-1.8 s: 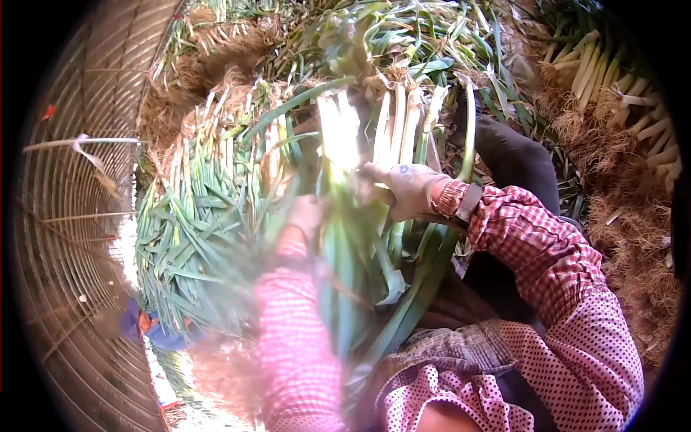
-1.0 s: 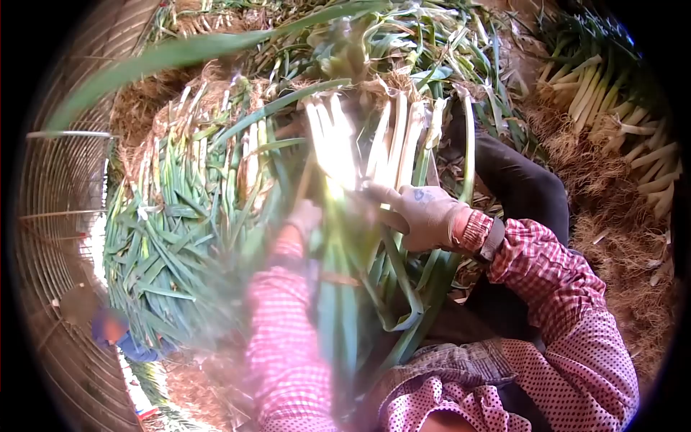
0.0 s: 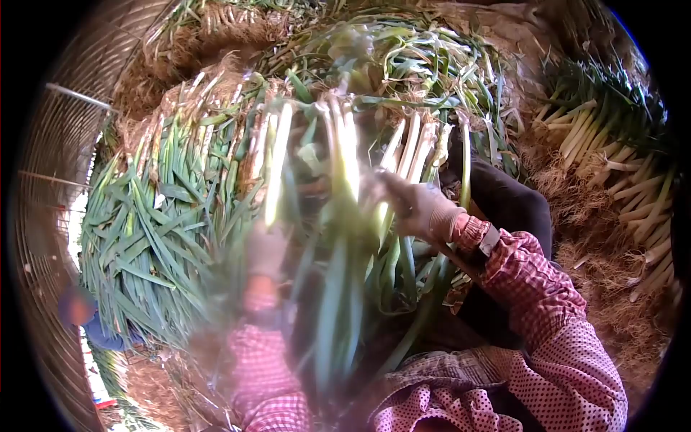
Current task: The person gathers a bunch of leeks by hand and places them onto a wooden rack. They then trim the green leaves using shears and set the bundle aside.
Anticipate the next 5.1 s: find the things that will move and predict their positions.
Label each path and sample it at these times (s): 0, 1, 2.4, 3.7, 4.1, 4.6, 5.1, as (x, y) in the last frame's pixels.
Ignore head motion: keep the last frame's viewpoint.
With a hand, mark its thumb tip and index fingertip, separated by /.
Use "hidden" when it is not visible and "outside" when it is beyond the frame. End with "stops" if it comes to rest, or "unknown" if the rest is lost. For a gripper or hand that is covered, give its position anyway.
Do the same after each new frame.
long wooden-handled trimming tool: (437, 244) (345, 233) (363, 233) (377, 208) (388, 209) (364, 203) (360, 181)
single leek with green leaves: hidden (248, 201) (267, 206) (296, 232) (298, 236) (320, 225) (327, 203)
left hand: (278, 223)/(270, 226) (256, 204)/(241, 201) (253, 202)/(253, 203) (301, 241)/(293, 244) (305, 242)/(295, 248) (312, 249)/(302, 254) (295, 183)/(294, 180)
right hand: (402, 228)/(382, 174) (298, 230)/(278, 209) (311, 231)/(292, 212) (304, 180)/(306, 167) (324, 192)/(317, 182) (300, 202)/(295, 177) (288, 163)/(287, 160)

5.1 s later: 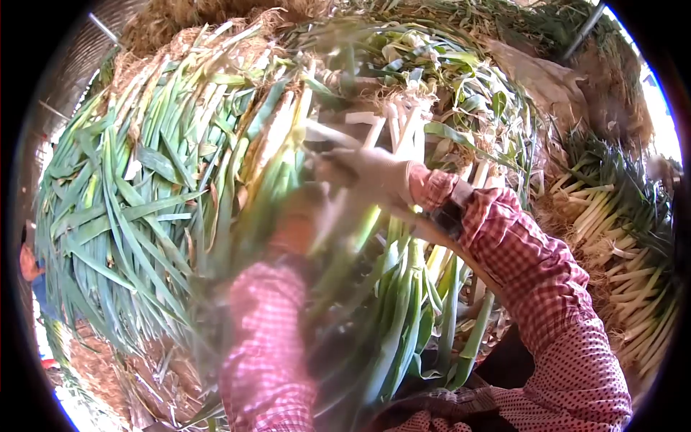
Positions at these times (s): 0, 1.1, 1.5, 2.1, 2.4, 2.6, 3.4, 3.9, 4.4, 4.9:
long wooden-handled trimming tool: (416, 221) (423, 246) (421, 237) (387, 260) (400, 264) (417, 288) (374, 313) (398, 317) (392, 286) (383, 228)
handful of leeks: (275, 189) (301, 194) (308, 215) (250, 227) (253, 234) (259, 242) (255, 255) (258, 249) (270, 249) (277, 252)
left hand: (327, 197)/(324, 191) (316, 208)/(292, 192) (323, 242)/(301, 227) (256, 242)/(253, 237) (277, 246)/(261, 243) (276, 258)/(270, 256) (273, 267)/(265, 260) (245, 259)/(234, 249) (263, 266)/(253, 255) (288, 268)/(271, 261)
right hand: (329, 171)/(324, 165) (356, 197)/(348, 168) (353, 185)/(350, 160) (301, 231)/(300, 181) (304, 218)/(298, 220) (348, 277)/(329, 229) (303, 302)/(279, 251) (329, 308)/(300, 278) (310, 250)/(306, 204) (318, 175)/(319, 151)

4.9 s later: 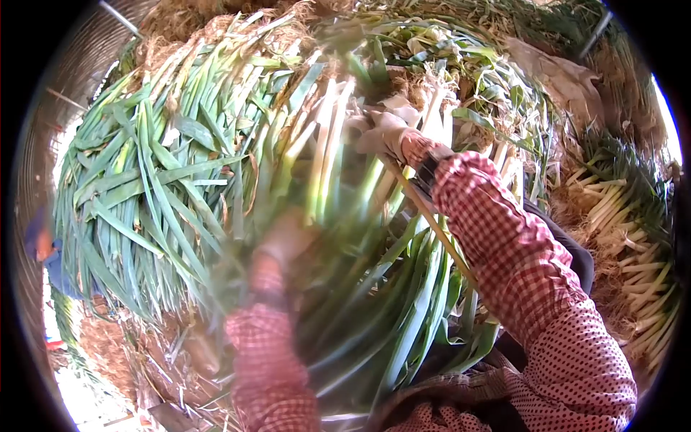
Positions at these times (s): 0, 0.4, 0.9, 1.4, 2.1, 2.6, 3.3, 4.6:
long wooden-handled trimming tool: (412, 197) (414, 195) (450, 218) (478, 223) (497, 246) (485, 236) (407, 215) (410, 208)
handful of leeks: (313, 214) (316, 207) (328, 204) (346, 212) stops
handful of leeks: hidden hidden hidden hidden hidden (297, 176) (273, 191) (279, 208)
loose green leek leaf: hidden hidden hidden hidden (348, 152) (315, 19) (345, 97) hidden
left hand: (323, 227)/(306, 223) (332, 216)/(303, 213) (335, 215)/(325, 197) (334, 212)/(341, 209) (333, 171)/(332, 163) (318, 93)/(304, 83) (283, 200)/(266, 191) (289, 220)/(279, 227)
right hand: (355, 145)/(355, 125) (341, 137)/(343, 126) (397, 183)/(382, 149) (421, 196)/(402, 152) (462, 213)/(447, 170) (446, 214)/(431, 176) (332, 193)/(332, 164) (341, 178)/(338, 150)

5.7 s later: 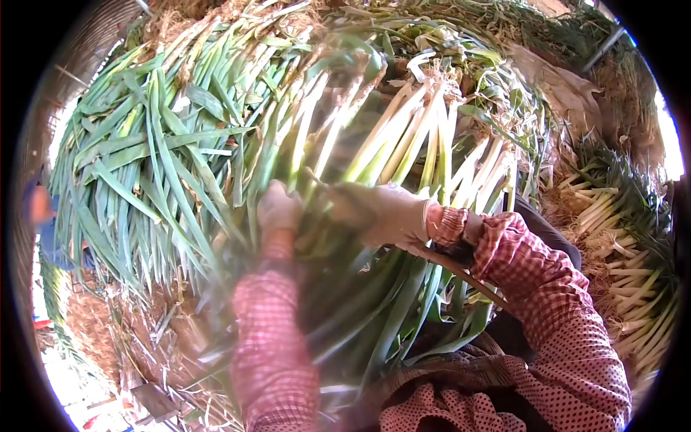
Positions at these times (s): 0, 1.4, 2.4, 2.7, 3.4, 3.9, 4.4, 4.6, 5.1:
long wooden-handled trimming tool: (416, 249) (423, 168) (412, 220) (431, 225) (420, 231) (423, 222) (423, 268) (417, 257) (399, 189)
handful of leeks: (294, 192) (304, 177) (300, 182) (307, 182) (307, 182) (307, 182) (307, 182) (307, 182) hidden
single leek with green leaves: hidden hidden hidden (278, 166) (279, 158) (288, 173) stops
left hand: (294, 191)/(284, 190) (315, 190)/(300, 178) (309, 205)/(302, 205) (311, 195)/(304, 193) (294, 176)/(281, 171) (297, 173)/(286, 179) (302, 180)/(278, 180) (299, 184)/(278, 184) (302, 186)/(281, 186)
right hand: (363, 239)/(340, 201) (363, 136)/(355, 116) (353, 204)/(330, 165) (375, 207)/(352, 160) (364, 210)/(340, 183) (364, 181)/(351, 149) (354, 235)/(336, 199) (351, 217)/(340, 179) (340, 139)/(339, 117)

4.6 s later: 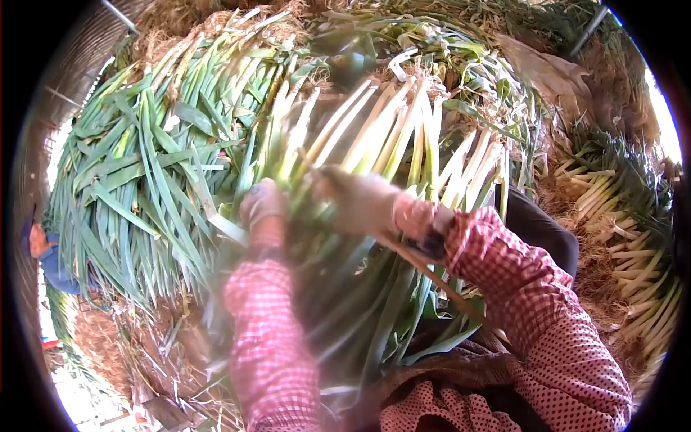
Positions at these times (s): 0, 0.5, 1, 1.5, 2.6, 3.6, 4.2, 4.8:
long wooden-handled trimming tool: (408, 256) (387, 189) (388, 193) (381, 190) (400, 245) (374, 214) (373, 201) (421, 201)
single leek with green leaves: (279, 189) (280, 186) (303, 177) (294, 167) hidden hidden hidden hidden
few leeks with roots: hidden hidden (264, 143) (268, 128) (255, 166) (262, 174) (262, 172) (264, 184)
left hand: (289, 192)/(269, 193) (292, 193)/(273, 195) (309, 194)/(298, 191) (276, 139)/(265, 129) (257, 180)/(252, 164) (264, 188)/(253, 173) (263, 185)/(255, 175) (257, 185)/(258, 180)
right hand: (339, 221)/(327, 185) (325, 145)/(323, 124) (322, 181)/(311, 154) (310, 160)/(297, 141) (327, 223)/(318, 193) (312, 165)/(307, 140) (305, 134)/(301, 122) (359, 172)/(343, 147)

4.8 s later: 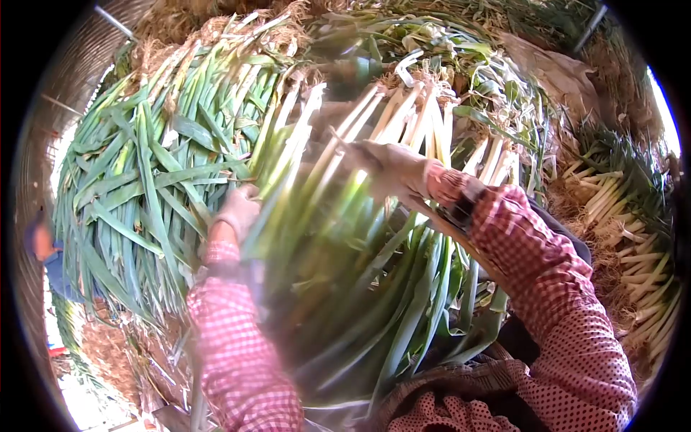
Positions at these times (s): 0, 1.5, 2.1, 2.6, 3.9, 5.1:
long wooden-handled trimming tool: (434, 217) (446, 213) (404, 208) (387, 186) (363, 215) (368, 190)
few leeks with roots: (270, 200) (305, 205) stops
thin leek: hidden (273, 159) (273, 159) (267, 173) (244, 170) (264, 191)
left hand: (263, 201)/(263, 196) (309, 162)/(287, 160) (308, 214)/(306, 199) (272, 180)/(261, 175) (259, 180)/(258, 174) (262, 209)/(260, 201)
right hand: (369, 188)/(352, 161) (386, 195)/(360, 161) (336, 197)/(318, 183) (302, 149)/(297, 133) (285, 191)/(276, 168) (300, 155)/(303, 127)

